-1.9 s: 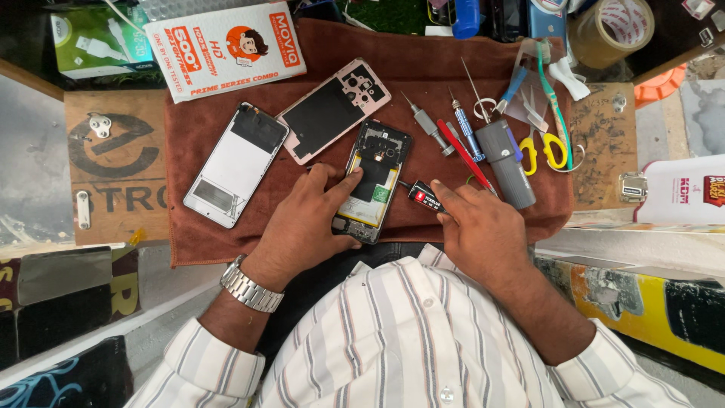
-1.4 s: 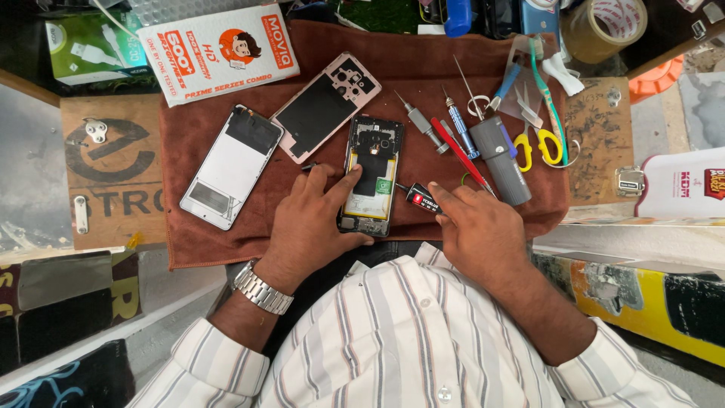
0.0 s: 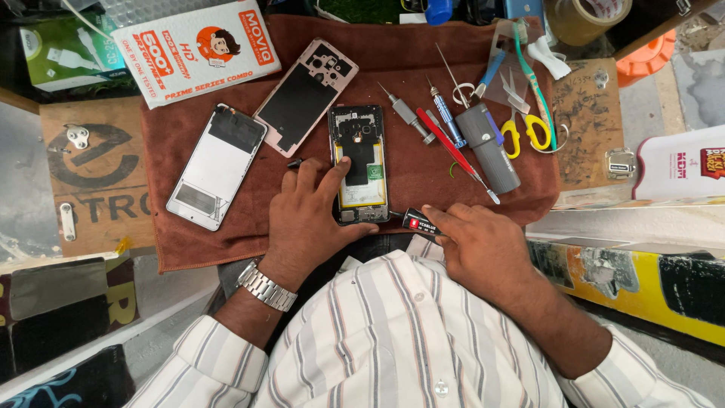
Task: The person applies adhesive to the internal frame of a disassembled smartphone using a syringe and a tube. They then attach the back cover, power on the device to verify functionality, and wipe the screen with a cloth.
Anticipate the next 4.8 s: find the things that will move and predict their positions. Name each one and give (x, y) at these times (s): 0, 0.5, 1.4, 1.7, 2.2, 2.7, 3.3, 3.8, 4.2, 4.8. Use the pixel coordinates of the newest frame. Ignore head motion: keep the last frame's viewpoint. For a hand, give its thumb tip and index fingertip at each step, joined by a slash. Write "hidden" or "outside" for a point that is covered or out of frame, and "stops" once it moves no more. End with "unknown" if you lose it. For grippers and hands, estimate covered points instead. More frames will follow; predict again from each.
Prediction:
opened black smartphone body: (359, 164) (360, 166) (376, 150) (378, 153) (379, 156) (351, 157) (358, 157) stops
black and red adhesive tube: (425, 224) (448, 204) (463, 122) (472, 191) (469, 181) (450, 134) (441, 134) (435, 133) (436, 135) (438, 143)
left hand: (373, 235)/(344, 162) (365, 240)/(343, 159) (354, 192)/(340, 156) (321, 155)/(305, 129) (329, 156)/(312, 133) (311, 182)/(288, 164) (379, 192)/(365, 149) stops
right hand: (440, 242)/(425, 207) (426, 223)/(428, 187) (449, 136)/(445, 113) (460, 203)/(458, 188) (454, 186)/(453, 176) (434, 140)/(439, 129) (446, 150)/(449, 116) (439, 149)/(442, 116) (443, 152)/(446, 122) (446, 162)/(449, 140)

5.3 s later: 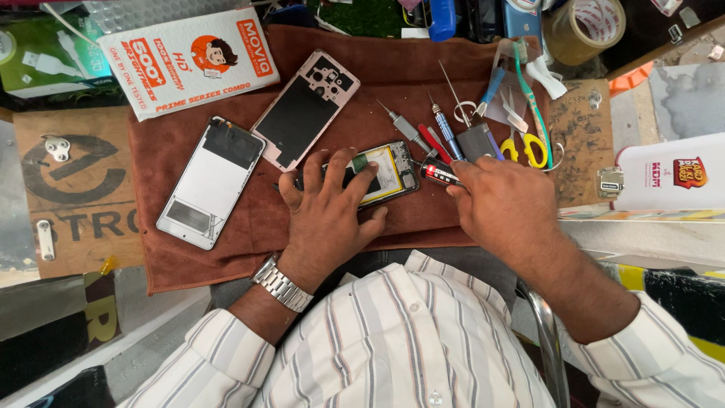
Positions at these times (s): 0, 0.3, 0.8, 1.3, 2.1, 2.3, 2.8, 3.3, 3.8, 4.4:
black and red adhesive tube: (445, 176) (446, 182) (450, 197) (456, 208) (446, 172) (413, 128) (412, 150) (401, 144) stops
left hand: (381, 214)/(369, 171) (380, 213)/(369, 171) (381, 212)/(367, 171) (379, 213)/(366, 172) (326, 175)/(318, 177) (335, 187)/(323, 181) (350, 195)/(332, 153) stops
right hand: (452, 192)/(459, 177) (453, 199)/(459, 179) (457, 214)/(462, 192) (458, 220)/(460, 194) (434, 174)/(425, 169) (395, 134)/(388, 125) (407, 164)/(419, 132) (395, 158)/(402, 126) (397, 157)/(404, 126) (401, 160)/(406, 132)

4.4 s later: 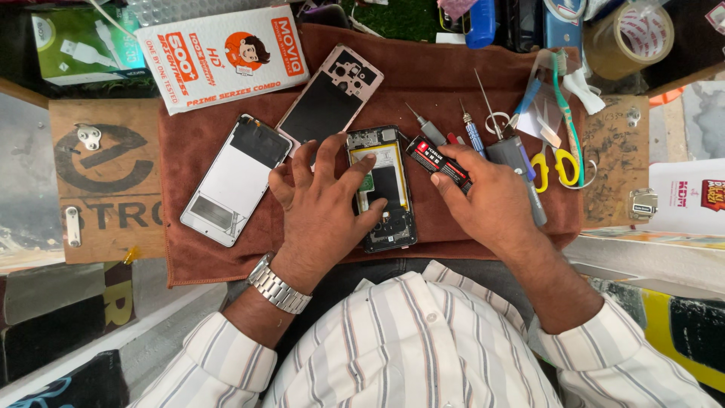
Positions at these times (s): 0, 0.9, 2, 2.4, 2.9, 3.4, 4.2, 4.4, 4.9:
black and red adhesive tube: (439, 164) (444, 183) (450, 210) (451, 218) (455, 231) (468, 227) (492, 219) stops
left hand: (381, 209)/(368, 164) (381, 210)/(370, 165) (380, 212)/(370, 164) (379, 211)/(370, 164) (378, 211)/(368, 165) (379, 209)/(367, 165) (397, 234)/(410, 219) (377, 235)/(390, 208) (153, 198)/(107, 169)
right hand: (435, 178)/(443, 149) (439, 193)/(443, 170) (447, 220)/(449, 196) (449, 230)/(450, 206) (452, 242)/(453, 216) (462, 242)/(465, 209) (470, 225)/(477, 203) stops

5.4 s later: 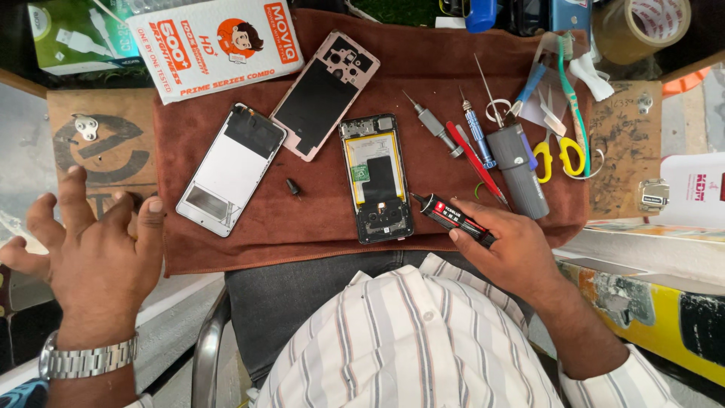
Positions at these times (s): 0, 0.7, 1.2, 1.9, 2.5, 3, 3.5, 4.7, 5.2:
black and red adhesive tube: (458, 220) (458, 218) (460, 222) (462, 238) (462, 247) (466, 244) (463, 250) (220, 192) (333, 213)
small black tube cap: (292, 186) hidden hidden hidden hidden hidden hidden hidden (385, 183)
left hand: (153, 207)/(127, 212) (349, 264)/(347, 187) (352, 244)/(358, 177) (355, 242)/(357, 175) (354, 241)/(357, 175) (354, 242)/(357, 176) (354, 242)/(358, 175) (244, 177)/(233, 186) (350, 215)/(327, 210)
right hand: (454, 232)/(455, 199) (459, 231)/(458, 202) (461, 234)/(457, 209) (464, 248)/(459, 225) (463, 258)/(461, 232) (463, 256)/(460, 225) (461, 261)/(459, 231) (280, 193)/(273, 176) (377, 186)/(370, 170)

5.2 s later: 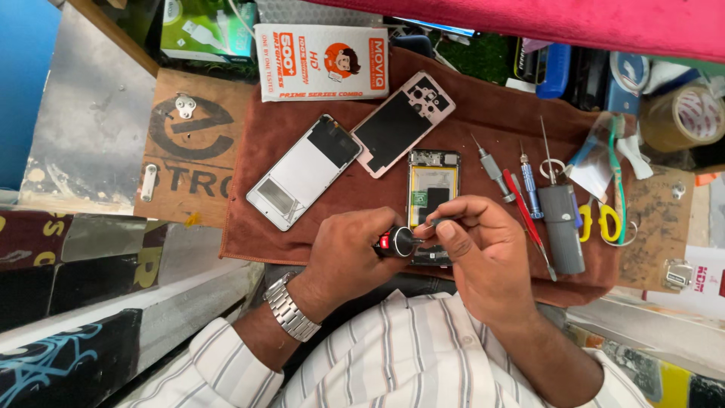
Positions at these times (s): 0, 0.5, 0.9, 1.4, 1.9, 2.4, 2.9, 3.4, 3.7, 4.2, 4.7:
black and red adhesive tube: (391, 243) (396, 241) (396, 243) (401, 252) (395, 244) (500, 156) (509, 135) stops
pink phone back cover: (402, 124) (402, 124) (402, 124) (402, 124) (402, 124) (403, 127) (416, 83) (397, 200) (436, 213) (455, 221) (447, 216)
small black tube cap: (439, 223) (451, 234) (448, 234) (432, 254) hidden hidden hidden hidden hidden hidden hidden
small white wiping cloth: (634, 156) (634, 156) (634, 156) (634, 156) (634, 156) (634, 156) (634, 156) (648, 149) (579, 242) (471, 200) (481, 229)
left hand: (410, 248)/(390, 239) (423, 249)/(404, 235) (422, 250)/(403, 238) (420, 260)/(402, 247) (416, 257)/(421, 233) (404, 164)/(390, 114) (428, 68)/(432, 44) (390, 168)/(382, 153) (444, 205)/(433, 167) (460, 232)/(459, 193) (452, 228)/(458, 195)
right hand: (448, 228)/(441, 211) (459, 239)/(450, 224) (455, 240)/(447, 224) (440, 264)/(440, 252) (437, 247)/(447, 256) (543, 196)/(519, 207) (553, 237)/(541, 235) (675, 158)/(678, 164) (618, 229)/(613, 235) (467, 205)/(487, 200) (470, 213)/(474, 201)

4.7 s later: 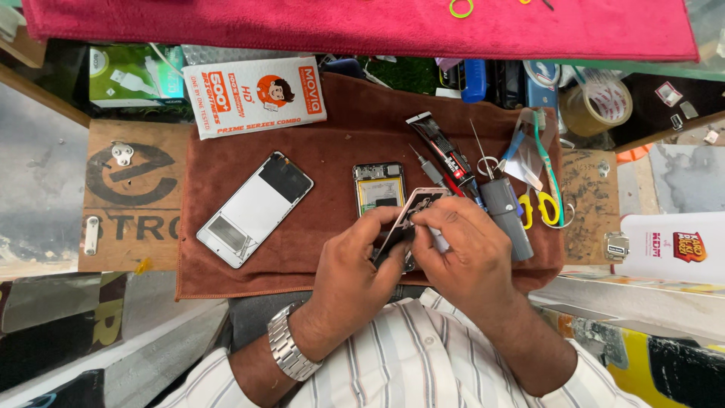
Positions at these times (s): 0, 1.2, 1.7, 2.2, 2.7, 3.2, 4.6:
opened black smartphone body: (379, 198) (379, 198) (379, 198) (379, 198) (379, 198) (395, 207) (348, 202)
pink phone back cover: (402, 230) (505, 326) (533, 338) (462, 235) (512, 212) (455, 220) (408, 207)
small white wiping cloth: (437, 238) (477, 249) (471, 223) (490, 186) stops
left hand: (405, 243)/(407, 211) (429, 249)/(415, 202) (482, 288)/(478, 229) (438, 232)/(421, 191) (359, 189)/(345, 168) (374, 194)/(342, 175) (340, 247)/(337, 169)
right hand: (421, 226)/(422, 216) (489, 239)/(480, 228) (485, 243)/(489, 207) (494, 267)/(442, 224) (507, 250)/(484, 202) (451, 266)/(445, 205) (431, 244)/(418, 203)

